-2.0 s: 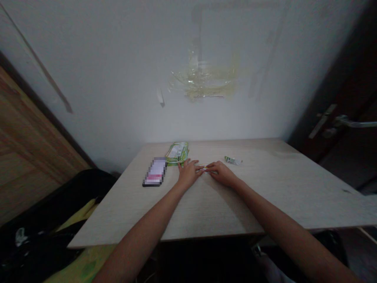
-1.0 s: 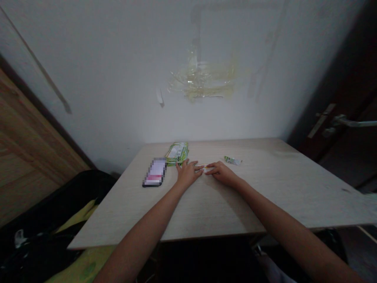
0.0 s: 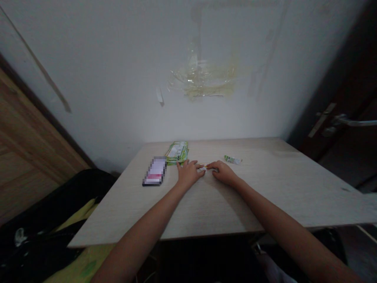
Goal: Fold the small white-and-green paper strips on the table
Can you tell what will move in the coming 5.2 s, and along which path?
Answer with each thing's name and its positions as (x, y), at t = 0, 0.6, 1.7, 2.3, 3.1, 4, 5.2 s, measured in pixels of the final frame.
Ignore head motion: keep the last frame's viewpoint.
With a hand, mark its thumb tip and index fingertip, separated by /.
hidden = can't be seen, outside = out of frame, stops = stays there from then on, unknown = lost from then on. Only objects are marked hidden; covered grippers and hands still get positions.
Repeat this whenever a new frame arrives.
right hand: (215, 173)/(207, 169) (215, 173)/(206, 168) (213, 172)/(203, 170) (209, 172)/(204, 171) (205, 172)/(205, 172) (209, 170)/(206, 167) (209, 172)/(204, 172)

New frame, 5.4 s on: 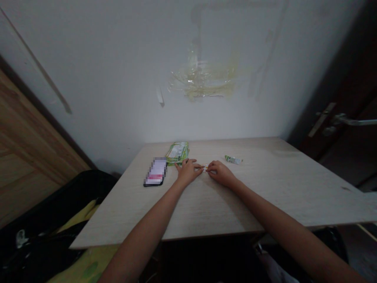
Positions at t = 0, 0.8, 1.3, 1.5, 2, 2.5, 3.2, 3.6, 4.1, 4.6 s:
left hand: (203, 169)/(203, 167) (204, 171)/(202, 167) (200, 170)/(200, 166) (198, 169)/(199, 166) (195, 166)/(195, 165) (200, 168)/(199, 163) (197, 167)/(198, 166) (200, 169)/(198, 166) (207, 173)/(199, 166) (201, 169)/(198, 165)

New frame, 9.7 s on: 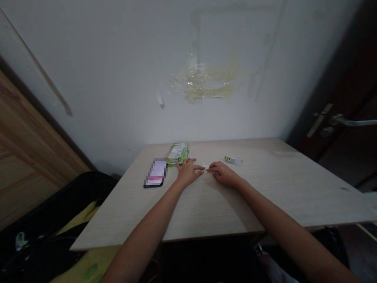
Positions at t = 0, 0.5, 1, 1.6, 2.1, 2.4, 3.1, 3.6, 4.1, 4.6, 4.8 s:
right hand: (216, 174)/(207, 172) (213, 172)/(205, 171) (211, 173)/(205, 171) (208, 171)/(207, 171) (208, 168)/(207, 169) (209, 167)/(208, 168) (208, 167)/(208, 168) (208, 168)/(206, 168) (209, 168)/(209, 168) stops

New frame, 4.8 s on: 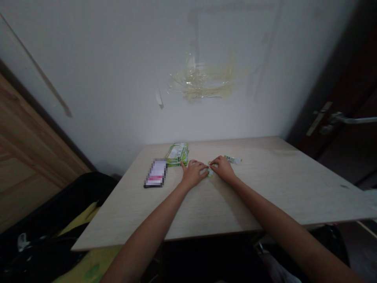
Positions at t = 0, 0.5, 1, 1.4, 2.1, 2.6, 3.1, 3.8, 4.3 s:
right hand: (211, 166)/(210, 165) (210, 167)/(210, 165) (210, 170)/(210, 165) (209, 173)/(210, 165) (209, 175)/(210, 165) (211, 171)/(210, 165) (212, 169)/(212, 168) (214, 164)/(211, 162) (212, 167)/(211, 166)

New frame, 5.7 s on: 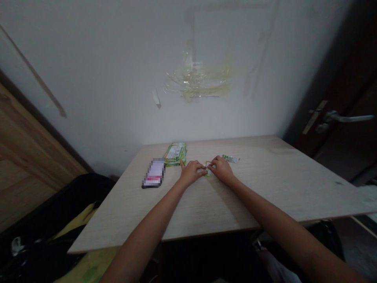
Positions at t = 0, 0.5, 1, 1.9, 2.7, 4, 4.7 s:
left hand: (207, 172)/(205, 169) (206, 172)/(205, 170) (205, 171)/(205, 170) (205, 172)/(206, 169) (204, 171)/(202, 166) (198, 167)/(200, 157) (199, 165)/(201, 162)

